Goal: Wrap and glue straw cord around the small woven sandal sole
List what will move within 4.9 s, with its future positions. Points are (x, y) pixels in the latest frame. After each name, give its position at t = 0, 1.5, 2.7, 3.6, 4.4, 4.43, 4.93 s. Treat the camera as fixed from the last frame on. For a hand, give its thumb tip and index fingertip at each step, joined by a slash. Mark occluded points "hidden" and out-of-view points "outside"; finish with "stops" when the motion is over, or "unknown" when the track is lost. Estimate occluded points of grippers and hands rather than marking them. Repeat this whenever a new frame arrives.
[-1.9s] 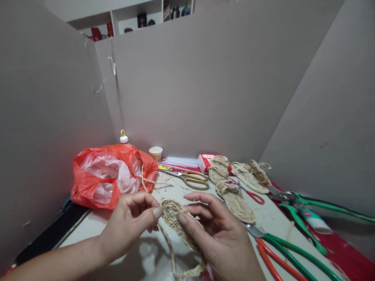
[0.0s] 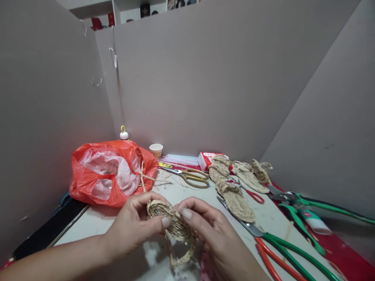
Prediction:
small woven straw sandal sole: (171, 220) (175, 234) (176, 237) (166, 223) (163, 211) (164, 209) (159, 203)
braided straw cord: (179, 260) (192, 261) (182, 280) (178, 264) (163, 259) (165, 260) (157, 261)
left hand: (175, 220)/(168, 215) (175, 221)/(173, 223) (176, 227)/(172, 231) (172, 224)/(168, 218) (164, 206)/(159, 197) (163, 204)/(160, 194) (163, 203)/(163, 213)
right hand: (180, 206)/(181, 217) (176, 219)/(176, 225) (179, 226)/(174, 233) (175, 226)/(174, 222) (163, 231)/(170, 212) (162, 229)/(169, 214) (165, 220)/(171, 212)

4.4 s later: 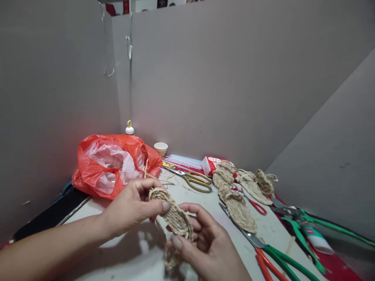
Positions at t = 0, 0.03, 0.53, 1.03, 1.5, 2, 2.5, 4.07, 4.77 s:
small woven straw sandal sole: (172, 212) (172, 211) (168, 203) (155, 203) (152, 184) (152, 185) (153, 187) (152, 200) (176, 222)
pink hot glue gun: outside outside outside outside outside outside (250, 260) (230, 196) (201, 185)
braided straw cord: (170, 261) (172, 263) (164, 263) (172, 274) (155, 236) (156, 237) (154, 243) (198, 239) (176, 251)
left hand: (174, 207)/(168, 198) (174, 205)/(169, 194) (175, 205)/(172, 214) (166, 206)/(166, 213) (158, 185)/(158, 187) (156, 183)/(158, 181) (160, 190)/(155, 194) (161, 202)/(158, 206) (188, 228)/(183, 229)
right hand: (171, 233)/(177, 213) (169, 230)/(175, 215) (174, 222)/(177, 213) (171, 218)/(165, 227) outside/(228, 278) outside (198, 249)/(201, 255) (220, 202)/(230, 210) unknown

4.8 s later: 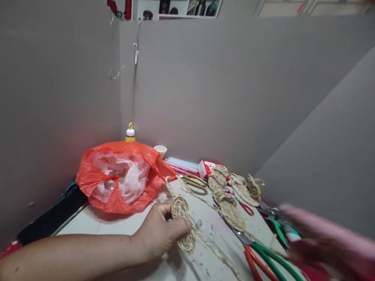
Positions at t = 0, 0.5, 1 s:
small woven straw sandal sole: (182, 223) (151, 235) (139, 220)
pink hot glue gun: (200, 190) (181, 185) (156, 174)
braided straw cord: (180, 249) (163, 260) (156, 244)
left hand: (193, 229)/(188, 229) (157, 242)/(153, 243) (143, 224)/(141, 223)

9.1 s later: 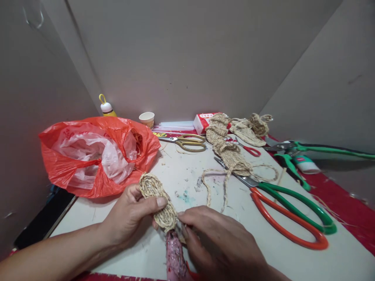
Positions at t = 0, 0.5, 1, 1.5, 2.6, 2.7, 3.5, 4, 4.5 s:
small woven straw sandal sole: (158, 202) (158, 201) (158, 204) (158, 202) (196, 169) (199, 167) (209, 180) (207, 198) (199, 204)
braided straw cord: (207, 195) (208, 193) (208, 191) (207, 191) (202, 215) (204, 213) (237, 207) (232, 202) (231, 200)
left hand: (167, 199)/(165, 210) (167, 206)/(164, 210) (169, 207)/(168, 205) (170, 202)/(168, 210) (213, 162)/(204, 163) (220, 159)/(209, 157) (188, 149)/(184, 154) (202, 187)/(212, 185) (192, 175)/(194, 164)
right hand: (194, 222)/(180, 225) (192, 229)/(180, 223) (194, 227)/(181, 223) (190, 220)/(179, 217) (224, 190)/(229, 177) (230, 188)/(231, 175) (240, 177)/(227, 164) (229, 193)/(209, 175) (227, 195)/(210, 182)

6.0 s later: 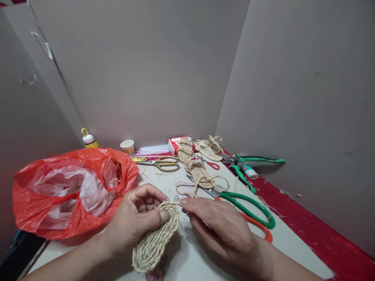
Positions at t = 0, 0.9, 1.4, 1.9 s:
small woven straw sandal sole: (156, 237) (154, 215) (144, 204) (139, 211)
braided straw cord: (183, 195) (179, 203) (174, 200) (159, 195)
left hand: (172, 212)/(164, 204) (158, 195)/(154, 190) (150, 189)/(143, 180) (144, 193)/(137, 184)
right hand: (195, 216)/(178, 210) (191, 213)/(187, 205) unknown

